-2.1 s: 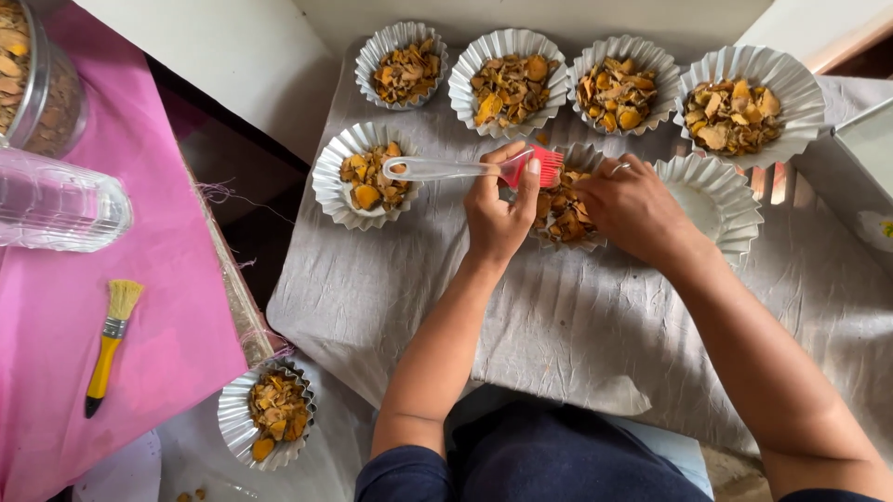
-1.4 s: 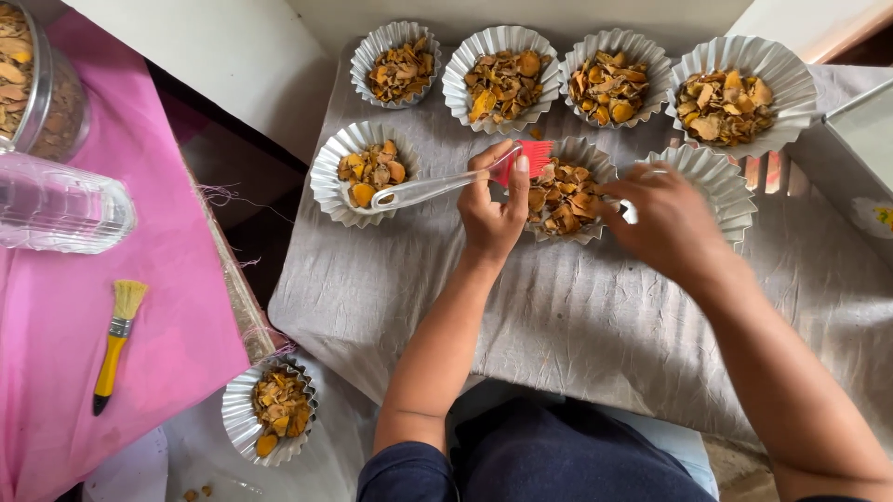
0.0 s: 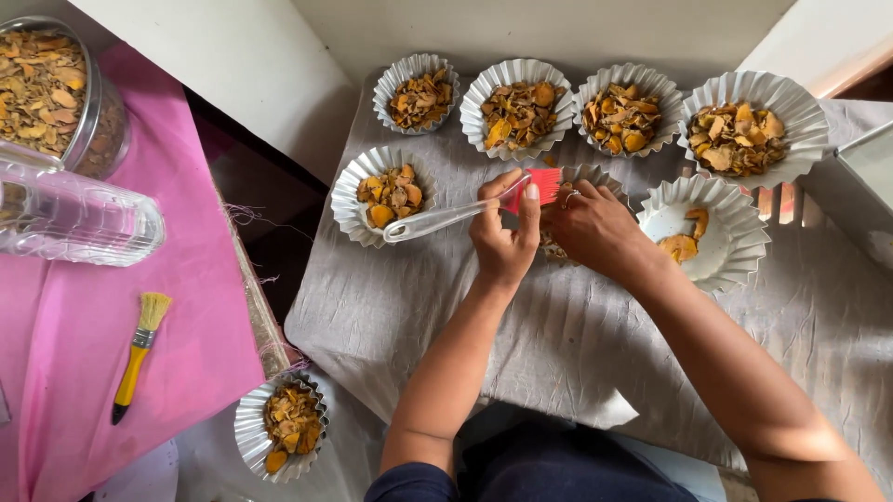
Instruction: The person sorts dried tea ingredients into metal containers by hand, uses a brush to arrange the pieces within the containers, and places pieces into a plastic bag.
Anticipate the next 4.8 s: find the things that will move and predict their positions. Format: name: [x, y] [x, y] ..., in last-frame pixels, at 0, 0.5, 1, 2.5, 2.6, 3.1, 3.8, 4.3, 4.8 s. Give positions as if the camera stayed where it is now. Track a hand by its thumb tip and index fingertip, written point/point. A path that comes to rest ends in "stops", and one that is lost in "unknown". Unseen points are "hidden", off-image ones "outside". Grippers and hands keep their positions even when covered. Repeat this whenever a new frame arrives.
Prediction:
red silicone brush with clear handle: [474, 209] [501, 207] [480, 201] [477, 216] [483, 227] [489, 218] [489, 201] [486, 199] [481, 203]
left hand: [531, 187]/[518, 170] [558, 199]/[551, 184] [535, 189]/[524, 174] [534, 194]/[522, 177] [537, 195]/[522, 179] [551, 202]/[540, 185] [542, 191]/[531, 174] stops
right hand: [550, 230]/[553, 220] [643, 212]/[630, 210] [596, 228]/[596, 210] [640, 222]/[647, 202] [598, 226]/[597, 207] [584, 197]/[578, 196] [665, 233]/[671, 226] [577, 233]/[583, 223] [585, 199]/[583, 194]

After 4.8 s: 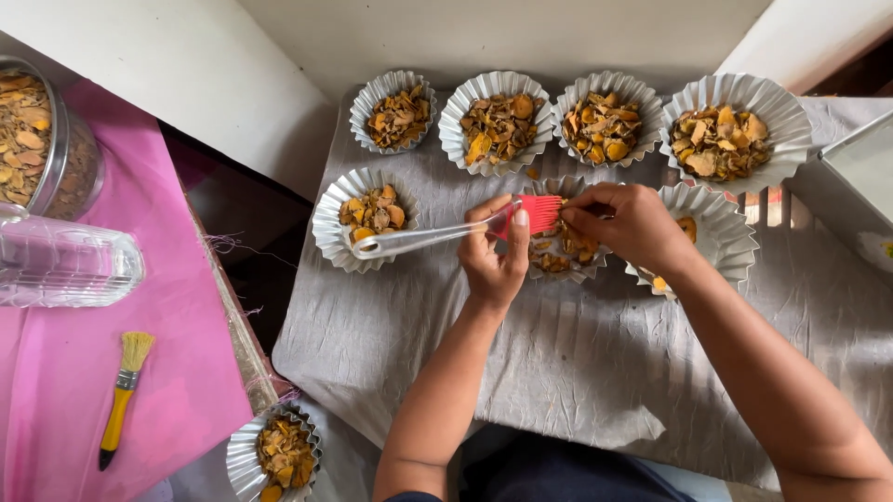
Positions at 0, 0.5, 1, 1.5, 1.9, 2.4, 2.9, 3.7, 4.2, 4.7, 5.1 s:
red silicone brush with clear handle: [463, 230] [467, 240] [467, 227] [465, 224] [467, 223] [473, 223] [484, 242] [470, 211] [463, 240] [458, 232] [456, 227]
pinch of dried turmeric pieces: [564, 208] [575, 201] [663, 234] hidden hidden hidden hidden hidden hidden hidden hidden
left hand: [523, 216]/[511, 200] [534, 228]/[522, 211] [526, 221]/[514, 201] [522, 218]/[511, 197] [525, 212]/[512, 195] [530, 214]/[518, 198] [538, 222]/[530, 207] [518, 203]/[508, 189] [527, 224]/[516, 206] [511, 214]/[500, 197] [507, 209]/[496, 193]
right hand: [570, 219]/[567, 213] [573, 206]/[571, 204] [670, 242]/[667, 239] [649, 227]/[646, 214] [581, 220]/[580, 214] [576, 231]/[584, 223] [634, 240]/[618, 220] [568, 231]/[568, 223] [579, 224]/[570, 210] [665, 244]/[666, 222] [550, 248]/[554, 227]

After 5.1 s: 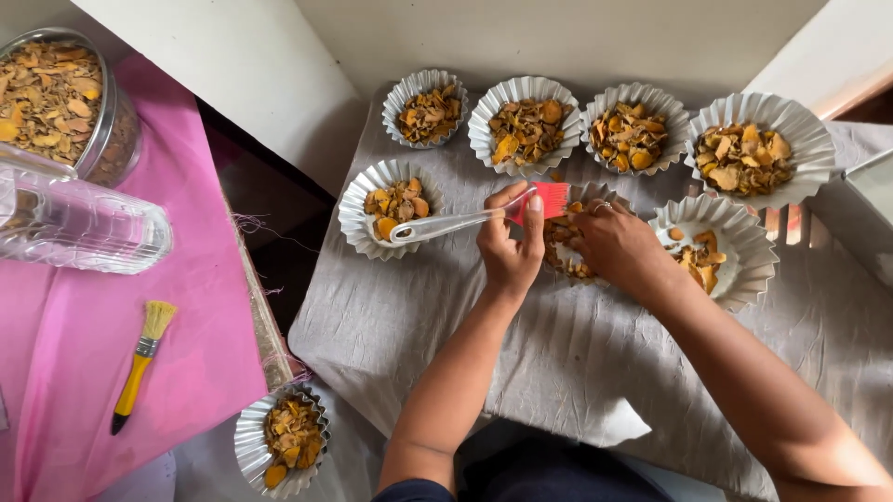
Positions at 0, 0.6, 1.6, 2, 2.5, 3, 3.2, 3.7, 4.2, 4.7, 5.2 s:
red silicone brush with clear handle: [483, 216] [502, 216] [491, 211] [489, 213] [493, 214] [497, 218] [500, 214] [487, 214] [490, 219] [493, 215] [495, 224]
left hand: [535, 201]/[524, 185] [551, 210]/[543, 193] [547, 204]/[534, 185] [546, 204]/[533, 187] [550, 206]/[538, 189] [552, 208]/[541, 191] [551, 209]/[540, 190] [543, 203]/[531, 187] [548, 209]/[540, 195] [549, 206]/[538, 190] [558, 217]/[547, 199]
right hand: [569, 246]/[574, 227] [600, 212]/[602, 214] [576, 267]/[596, 250] [576, 260]/[593, 248] [590, 238]/[589, 231] [638, 236]/[633, 213] [681, 252]/[675, 222] [582, 244]/[583, 239] [634, 237]/[634, 210] [573, 260]/[582, 234] [593, 234]/[592, 217]

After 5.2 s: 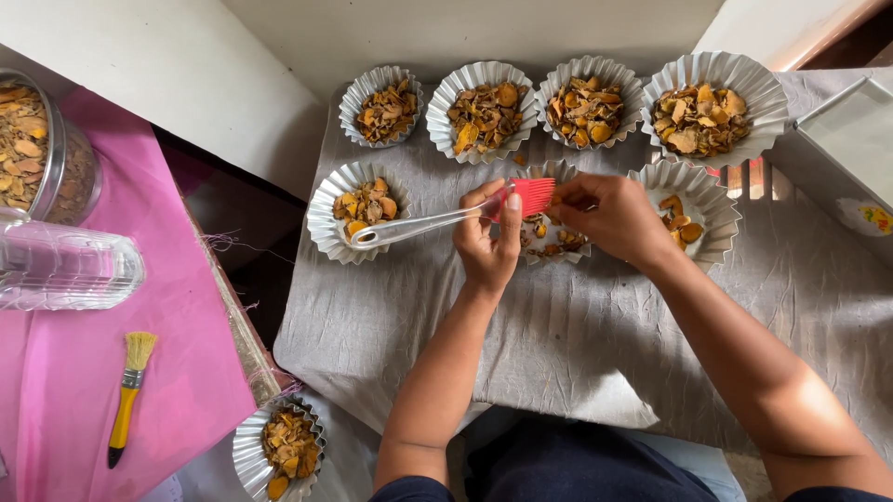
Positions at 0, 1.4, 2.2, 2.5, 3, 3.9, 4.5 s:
red silicone brush with clear handle: [458, 216] [450, 212] [443, 209] [438, 206] [473, 209] [453, 202] [452, 191]
left hand: [519, 202]/[506, 185] [511, 200]/[498, 184] [499, 196]/[486, 179] [497, 191]/[482, 176] [530, 205]/[518, 189] [509, 195]/[495, 177] [499, 184]/[487, 173]
right hand: [558, 214]/[555, 198] [556, 210]/[554, 199] [575, 223]/[579, 200] [529, 237]/[533, 224] [566, 194]/[562, 186] [609, 221]/[615, 192] [541, 235]/[540, 220]

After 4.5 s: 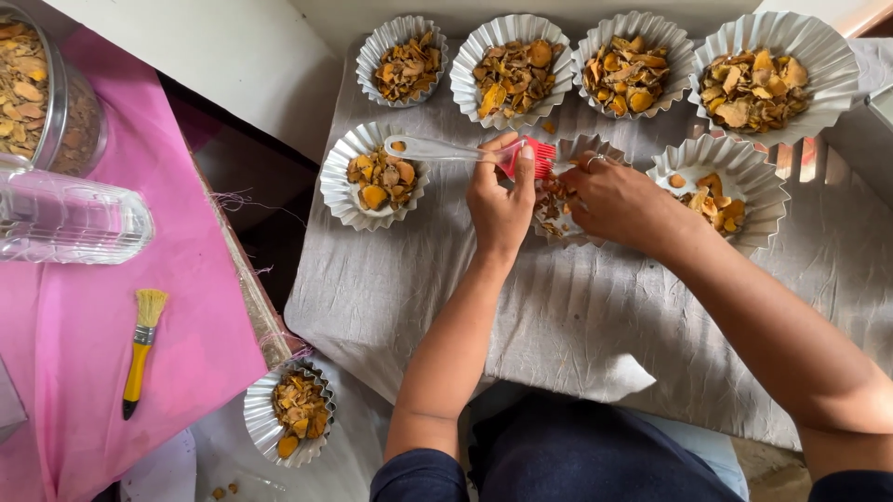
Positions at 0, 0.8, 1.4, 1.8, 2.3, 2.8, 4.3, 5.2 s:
red silicone brush with clear handle: [474, 155] [473, 158] [480, 171] [504, 184] [490, 162] [487, 154] [470, 162] [477, 164]
left hand: [526, 149]/[514, 137] [529, 152]/[516, 137] [545, 165]/[534, 146] [561, 174]/[551, 155] [546, 163]/[534, 144] [541, 154]/[528, 140] [529, 156]/[517, 143] [533, 163]/[523, 147]
right hand: [565, 207]/[565, 191] [558, 209]/[561, 183] [583, 176]/[583, 162] [603, 166]/[602, 154] [685, 196]/[691, 170] [586, 204]/[578, 189] [574, 179]/[574, 168] [716, 184]/[697, 173]

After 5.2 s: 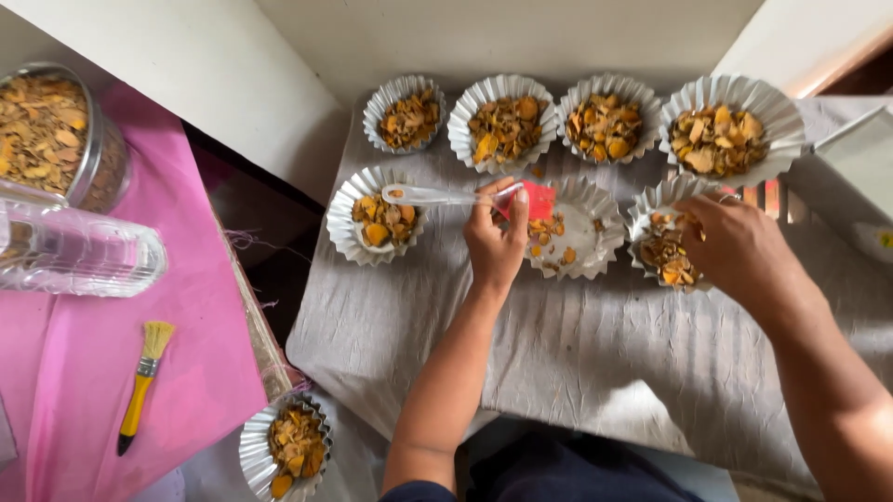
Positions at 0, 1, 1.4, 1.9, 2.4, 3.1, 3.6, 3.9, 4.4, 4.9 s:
red silicone brush with clear handle: [472, 198] [465, 188] [466, 197] [463, 196] [532, 200] [552, 207] [500, 195] [469, 185] [461, 179] [458, 196]
left hand: [521, 197]/[512, 183] [511, 186]/[501, 177] [517, 189]/[507, 177] [521, 194]/[510, 181] [569, 225]/[568, 212] [571, 209]/[566, 193] [542, 198]/[539, 184] [509, 182]/[503, 173] [503, 180]/[495, 173] [513, 189]/[505, 177]
right hand: [687, 216]/[670, 207] [529, 242]/[539, 208] [548, 222]/[548, 216] [602, 213]/[605, 209] [636, 225]/[631, 203] [618, 241]/[618, 211] [606, 231]/[608, 203] [534, 237]/[558, 207] [522, 228]/[534, 215] [558, 202]/[557, 189]

